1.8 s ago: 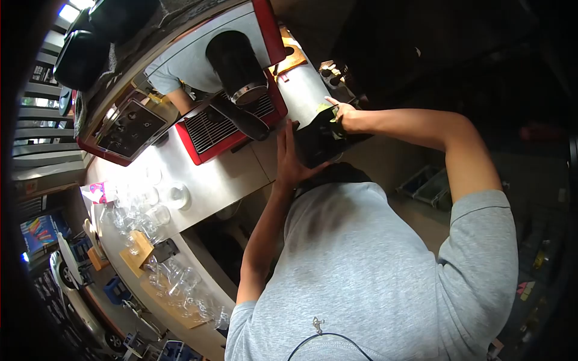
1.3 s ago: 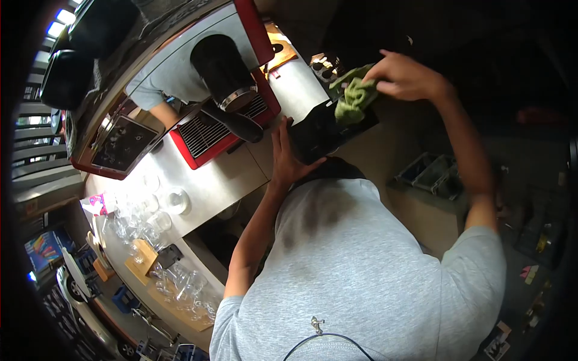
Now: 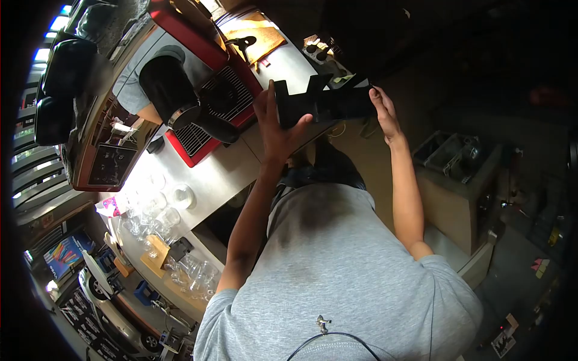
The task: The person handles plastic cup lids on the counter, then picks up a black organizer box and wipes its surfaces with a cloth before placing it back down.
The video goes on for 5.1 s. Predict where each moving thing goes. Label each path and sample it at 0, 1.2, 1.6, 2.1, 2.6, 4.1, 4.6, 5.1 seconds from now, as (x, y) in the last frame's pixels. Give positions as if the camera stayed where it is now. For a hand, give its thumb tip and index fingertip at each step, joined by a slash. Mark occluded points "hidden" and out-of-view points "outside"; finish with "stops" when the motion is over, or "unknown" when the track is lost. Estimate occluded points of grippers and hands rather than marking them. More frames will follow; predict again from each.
black organizer box: (325, 103) (314, 94) (325, 94) (318, 96) (318, 100) (311, 87) (304, 97) (322, 82)
green cleaning cloth: hidden (365, 136) (352, 99) (330, 111) hidden (303, 53) (309, 64) (337, 84)
left hand: (309, 114)/(272, 83) (305, 85)/(279, 56) (332, 101)/(335, 79) (329, 102)/(332, 82) (328, 102)/(332, 82) (326, 101)/(327, 75) stops
right hand: (368, 91)/(364, 90) (383, 122)/(371, 117) (360, 95)/(354, 75) (329, 106)/(326, 89) (327, 103)/(325, 87) (312, 58)/(301, 56) (323, 80)/(319, 66) (347, 74)/(336, 72)

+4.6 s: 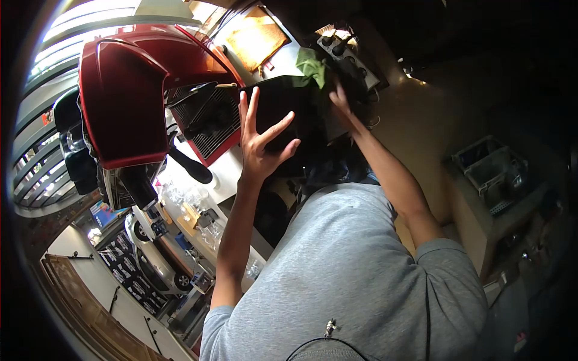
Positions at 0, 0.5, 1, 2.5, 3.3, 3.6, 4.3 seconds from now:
black organizer box: (289, 122) (290, 121) (291, 120) (289, 120) (291, 126) (285, 125) (290, 147)
green cleaning cloth: (312, 69) (345, 92) (327, 101) (334, 125) (312, 165) (321, 146) (321, 162)
right hand: (328, 88)/(326, 69) (356, 82)/(347, 76) (321, 110)/(321, 100) (321, 139)/(324, 119) (316, 163)/(315, 145) (317, 159)/(322, 144) (296, 181)/(325, 156)

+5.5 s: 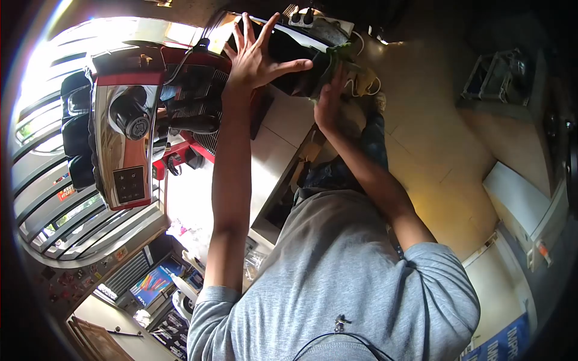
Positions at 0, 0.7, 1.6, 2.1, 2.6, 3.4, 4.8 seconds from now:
black organizer box: (289, 59) (291, 59) (301, 62) (296, 61) (315, 72) (340, 142) (328, 104)
green cleaning cloth: (334, 69) (334, 74) (339, 82) (355, 93) (373, 107) (416, 162) (442, 89)
left hand: (306, 73)/(274, 14) (314, 64)/(279, 15) (310, 60)/(279, 18) (303, 52)/(265, 15) (257, 19)/(244, 11) (281, 126)/(311, 119) (258, 90)/(283, 83)
right hand: (326, 84)/(341, 62) (289, 111)/(316, 78) (300, 101)/(337, 78) (304, 95)/(332, 49) (349, 78)/(369, 38) (378, 121)/(388, 121) (463, 104)/(438, 78)

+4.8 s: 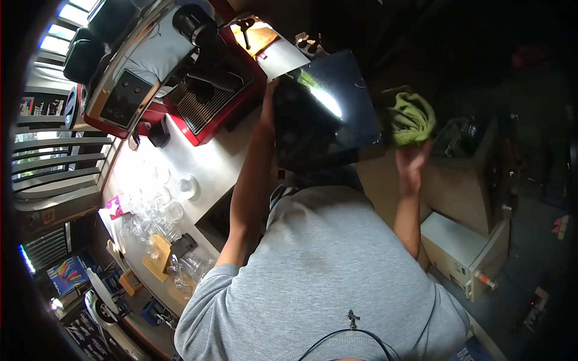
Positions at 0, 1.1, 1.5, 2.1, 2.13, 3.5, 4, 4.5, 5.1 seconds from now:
black organizer box: (325, 110) (320, 128) (317, 118) (319, 126) (319, 125) (328, 114) (327, 100) (327, 128) (333, 128)
green cleaning cloth: (411, 119) (323, 141) (328, 144) (362, 108) (364, 106) (348, 92) (331, 108) (359, 93) (398, 82)
left hand: (275, 79)/(295, 83) (282, 97)/(308, 99) (280, 99)/(299, 103) (284, 110)/(313, 111) (282, 108)/(311, 108) (282, 111)/(307, 98) (280, 106)/(310, 94) (278, 106)/(306, 97) unknown
right hand: (425, 130)/(409, 112) (328, 184)/(320, 178) (364, 154)/(346, 141) (349, 148)/(350, 123) (343, 150)/(343, 126) (365, 105)/(365, 76) (326, 154)/(318, 131) (373, 98)/(379, 70) (437, 90)/(434, 69)

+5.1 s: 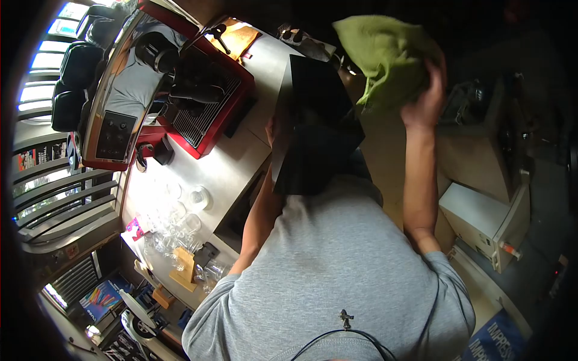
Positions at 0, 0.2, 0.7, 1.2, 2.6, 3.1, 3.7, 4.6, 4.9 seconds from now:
black organizer box: (317, 124) (316, 125) (323, 125) (305, 130) (277, 165) (261, 165) (247, 165) (298, 132) (314, 123)
green cleaning cloth: (384, 59) (326, 95) (317, 56) (287, 127) (259, 91) (346, 107) (296, 129) (371, 147) (398, 140)
right hand: (428, 60)/(422, 37) (355, 140)/(327, 121) (334, 76)/(314, 61) (321, 176)/(275, 178) (293, 131)/(269, 98) (396, 99)/(370, 80) (311, 175)/(288, 152) (404, 129)/(388, 125) (415, 119)/(382, 91)

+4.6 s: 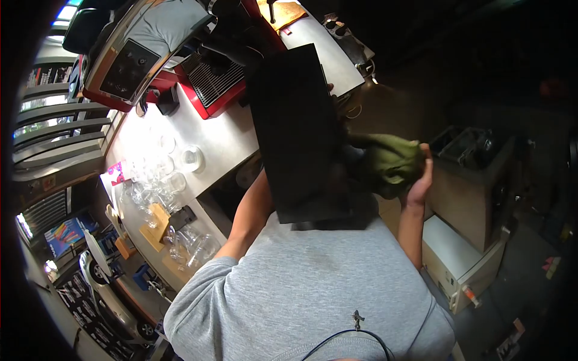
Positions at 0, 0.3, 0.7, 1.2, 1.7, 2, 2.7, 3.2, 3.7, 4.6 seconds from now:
black organizer box: (330, 129) (347, 124) (366, 118) (339, 139) (235, 214) (197, 208) (90, 216) (78, 168) (86, 145) (99, 138)
green cleaning cloth: (388, 164) (419, 168) (407, 168) hidden hidden hidden (201, 181) (234, 159) (225, 158) (221, 158)
right hand: (425, 159)/(411, 150) (444, 156)/(418, 116) (422, 147)/(407, 128) (384, 96)/(353, 99) (247, 169)/(246, 175) (223, 174)/(226, 178) (176, 168)/(181, 177) (212, 145)/(218, 151) (210, 139)/(217, 151) (209, 137)/(217, 150)

